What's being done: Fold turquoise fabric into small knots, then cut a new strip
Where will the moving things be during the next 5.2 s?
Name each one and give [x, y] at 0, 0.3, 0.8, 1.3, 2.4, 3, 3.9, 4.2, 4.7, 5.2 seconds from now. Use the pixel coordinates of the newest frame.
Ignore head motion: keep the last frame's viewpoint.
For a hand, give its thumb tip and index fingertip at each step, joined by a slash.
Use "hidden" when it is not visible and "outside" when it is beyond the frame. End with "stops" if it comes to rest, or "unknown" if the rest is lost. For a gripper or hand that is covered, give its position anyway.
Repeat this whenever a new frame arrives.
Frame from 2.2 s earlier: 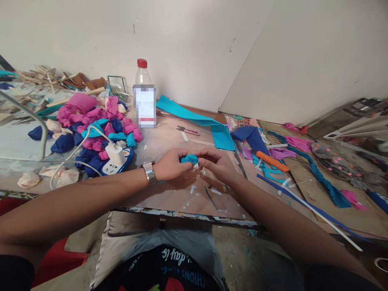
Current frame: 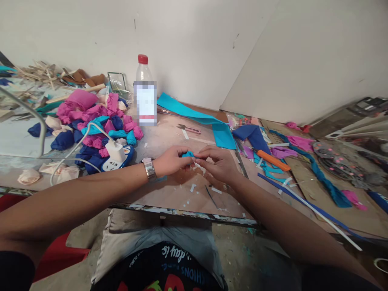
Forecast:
small turquoise fabric knot: [189, 155] [191, 154] [193, 152] [191, 155] [193, 156] [190, 160] [191, 161] [191, 160] [193, 160] [195, 163]
left hand: [198, 160]/[194, 162] [201, 163]/[198, 150] [202, 153]/[197, 151] [198, 153]/[197, 150] [200, 156]/[197, 155] [198, 154]/[194, 153] [196, 159]/[193, 151] [196, 160]/[192, 152] [199, 160]/[191, 152] [200, 164]/[193, 154]
right hand: [195, 161]/[193, 157] [198, 158]/[198, 154] [199, 157]/[198, 150] [197, 157]/[193, 154] [199, 157]/[197, 158] [199, 159]/[196, 159] [197, 159]/[197, 158] [195, 160]/[195, 158] [196, 159]/[195, 152] [196, 159]/[195, 153]

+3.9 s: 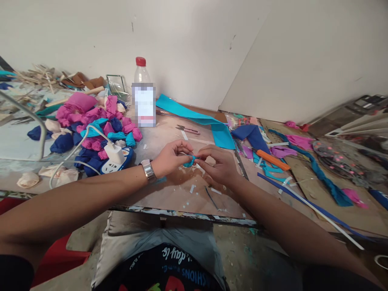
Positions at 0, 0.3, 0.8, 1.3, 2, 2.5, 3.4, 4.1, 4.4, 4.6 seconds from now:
left hand: [195, 160]/[192, 151] [195, 161]/[191, 153] [197, 161]/[189, 153] [199, 165]/[192, 155] [198, 157]/[196, 160] [199, 164]/[195, 164] [195, 165]/[192, 169] [199, 162]/[196, 166] [196, 161]/[192, 165] [193, 161]/[193, 163]

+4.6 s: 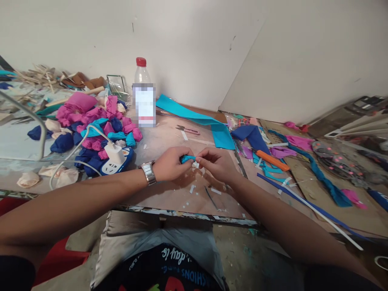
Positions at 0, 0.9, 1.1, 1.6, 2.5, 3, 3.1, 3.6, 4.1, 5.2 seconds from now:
small turquoise fabric knot: [188, 159] [189, 156] [189, 156] [188, 154] [188, 154] [192, 151] stops
left hand: [193, 161]/[192, 164] [197, 161]/[197, 157] [197, 160]/[197, 157] [196, 158]/[196, 154] [199, 161]/[195, 155] [201, 163]/[197, 147] stops
right hand: [194, 158]/[197, 161] [199, 156]/[199, 160] [198, 157]/[199, 159] [196, 160]/[198, 160] [197, 159]/[198, 161] [196, 159]/[200, 157] [195, 160]/[199, 156] [197, 157]/[197, 158] [198, 156]/[199, 152] [199, 157]/[200, 159]

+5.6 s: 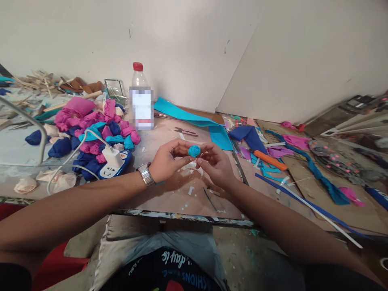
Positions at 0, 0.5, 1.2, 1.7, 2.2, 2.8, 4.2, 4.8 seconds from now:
small turquoise fabric knot: [195, 151] [199, 157] [204, 158] [203, 157] [205, 158] [203, 155] [179, 138] [95, 130]
left hand: [197, 160]/[192, 149] [197, 161]/[192, 158] [198, 160]/[191, 159] [198, 160]/[190, 157] [198, 158]/[192, 155] [198, 156]/[192, 155] [195, 180]/[197, 180] [195, 186]/[196, 186]
right hand: [195, 160]/[198, 151] [194, 162]/[197, 152] [194, 161]/[199, 156] [194, 161]/[197, 155] [194, 160]/[201, 157] [194, 159]/[200, 151] [173, 146]/[178, 147] [102, 139]/[112, 136]

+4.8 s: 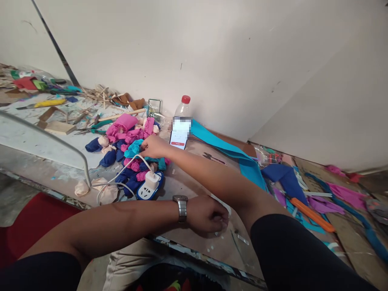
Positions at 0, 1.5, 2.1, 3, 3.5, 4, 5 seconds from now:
long turquoise fabric sheet: [227, 149] [242, 149] [275, 201] [218, 213] [228, 192] [215, 198] [225, 205]
pink thread snips: [214, 158] [214, 158] [214, 158] [219, 162] [259, 180] [252, 194] [250, 175]
left hand: [222, 228]/[223, 228] [232, 213]/[229, 207] [225, 183]/[223, 178] [213, 176]/[206, 161] [227, 165]/[227, 148] [215, 170]/[207, 144] [217, 171]/[221, 155]
right hand: [139, 156]/[148, 155] [253, 150]/[252, 144] [275, 178]/[264, 166] [216, 166]/[220, 167] [251, 174]/[252, 176] [250, 194]/[244, 188] [249, 169]/[241, 167]

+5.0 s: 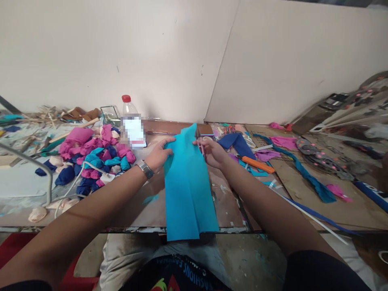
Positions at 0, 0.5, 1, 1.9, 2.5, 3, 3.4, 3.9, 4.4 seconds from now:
long turquoise fabric sheet: [189, 179] [182, 179] [183, 171] stops
pink thread snips: [202, 148] [199, 146] [194, 148] [194, 149] [196, 150] [197, 153] [204, 158] [215, 202] [213, 260]
blue and white power strip with charger: [108, 181] [108, 181] [108, 181] [108, 181] [114, 185] [113, 187] [112, 191] stops
left hand: [174, 153]/[176, 139] [164, 155]/[166, 137] [168, 155]/[167, 142] [157, 170]/[162, 166] [121, 180]/[110, 182] [121, 181]/[109, 187] [134, 202]/[121, 181] [177, 231]/[186, 219] [176, 215]/[186, 212]
right hand: [200, 143]/[194, 144] [196, 145]/[193, 143] [192, 149]/[190, 148] [192, 151]/[191, 150] [194, 154]/[193, 153] [195, 158]/[194, 156] [200, 159]/[199, 158] [215, 204]/[204, 196] [211, 257]/[201, 253]

